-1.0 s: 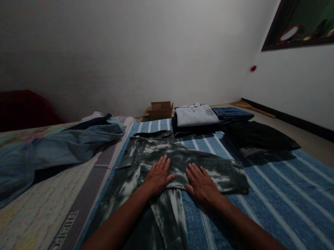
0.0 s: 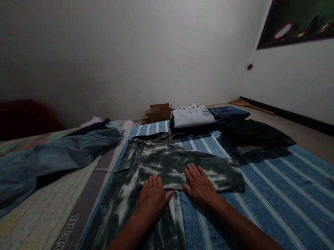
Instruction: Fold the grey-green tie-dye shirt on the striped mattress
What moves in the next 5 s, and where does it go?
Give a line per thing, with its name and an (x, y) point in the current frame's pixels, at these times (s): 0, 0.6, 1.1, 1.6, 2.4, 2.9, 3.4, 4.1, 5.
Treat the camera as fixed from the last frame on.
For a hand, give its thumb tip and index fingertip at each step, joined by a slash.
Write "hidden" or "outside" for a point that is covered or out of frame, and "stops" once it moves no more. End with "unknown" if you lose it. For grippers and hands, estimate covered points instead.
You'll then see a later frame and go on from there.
left hand: (172, 192)/(160, 180) (184, 163)/(179, 155) (190, 167)/(180, 155) (193, 168)/(180, 156) (194, 170)/(181, 155) unknown
right hand: (182, 186)/(184, 170) (182, 185)/(185, 170) (192, 188)/(194, 176) (206, 150)/(208, 156) (209, 154)/(208, 155) (210, 154)/(209, 156) (215, 157)/(213, 159) (214, 155)/(214, 157) (220, 156)/(222, 159)

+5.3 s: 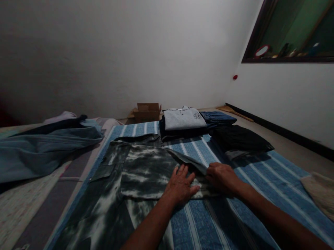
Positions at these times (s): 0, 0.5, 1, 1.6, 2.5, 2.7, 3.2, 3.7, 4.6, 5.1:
left hand: (200, 187)/(197, 172) (200, 187)/(198, 171) (200, 186)/(197, 172) (200, 187)/(197, 171) (195, 174)/(198, 174) (195, 175)/(199, 172) (193, 175)/(197, 169) (194, 176)/(197, 168) (204, 179)/(189, 159) (204, 178)/(190, 158)
right hand: (209, 175)/(211, 179) (215, 178)/(214, 177) (215, 175)/(217, 173) (220, 165)/(218, 164) (210, 166)/(209, 170) (202, 161)/(202, 165) unknown

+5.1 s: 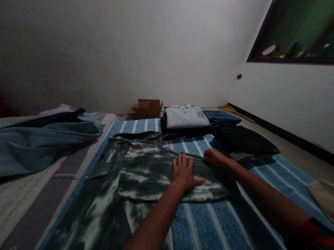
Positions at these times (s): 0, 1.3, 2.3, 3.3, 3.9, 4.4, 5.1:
grey-green tie-dye shirt: (141, 187) (139, 184) (139, 184) (141, 188) (141, 194) (141, 193) (141, 187)
left hand: (206, 180)/(191, 158) (205, 179)/(202, 165) (213, 185)/(210, 169) (212, 186)/(210, 169) (210, 186)/(207, 165) (200, 183)/(198, 164) (198, 164)/(199, 163)
right hand: (203, 160)/(206, 162) (212, 162)/(216, 164) (217, 161)/(221, 163) (210, 173)/(209, 169) (199, 168)/(197, 168) (198, 173)/(201, 165) (199, 173)/(202, 164)

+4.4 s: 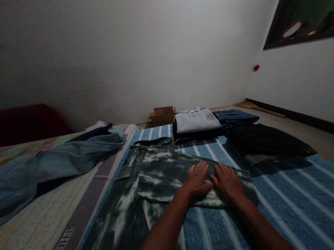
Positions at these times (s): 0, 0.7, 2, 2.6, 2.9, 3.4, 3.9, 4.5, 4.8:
grey-green tie-dye shirt: (158, 192) (157, 188) (157, 181) (157, 180) stops
left hand: (213, 186)/(210, 167) (211, 166)/(212, 166) (213, 164)/(214, 163) (215, 165)/(216, 162) (216, 164)/(217, 160) (218, 163)/(218, 159) (219, 163)/(220, 160) (220, 162)/(223, 161) (219, 162)/(223, 161)

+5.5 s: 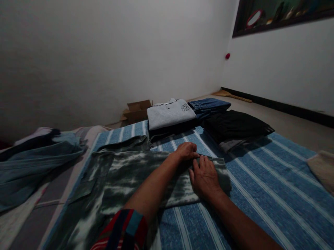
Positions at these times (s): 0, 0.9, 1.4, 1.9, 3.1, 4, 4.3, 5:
grey-green tie-dye shirt: (127, 195) (129, 198) (129, 204) (132, 211) (134, 213) (134, 212) stops
left hand: (198, 156)/(196, 154) (166, 157)/(166, 156) (156, 156)/(161, 154) (173, 165)/(167, 157) (160, 166)/(150, 159) (161, 167)/(149, 158) (161, 168)/(149, 158) (160, 163)/(151, 160)
right hand: (191, 169)/(195, 159) (191, 171)/(194, 160) (191, 171)/(194, 162) (192, 172)/(195, 164) stops

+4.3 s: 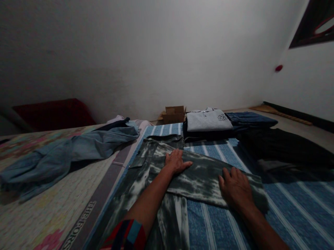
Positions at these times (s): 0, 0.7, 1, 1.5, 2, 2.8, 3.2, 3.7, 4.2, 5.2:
grey-green tie-dye shirt: (168, 189) (168, 188) (167, 186) (167, 182) stops
left hand: (192, 162)/(182, 151) (192, 158)/(183, 153) (196, 159)/(188, 151) (213, 167)/(203, 156) (219, 171)/(217, 161) (221, 173)/(217, 162) (217, 169)/(209, 158) (223, 173)/(223, 165) (220, 172)/(216, 161) (219, 171)/(214, 161)

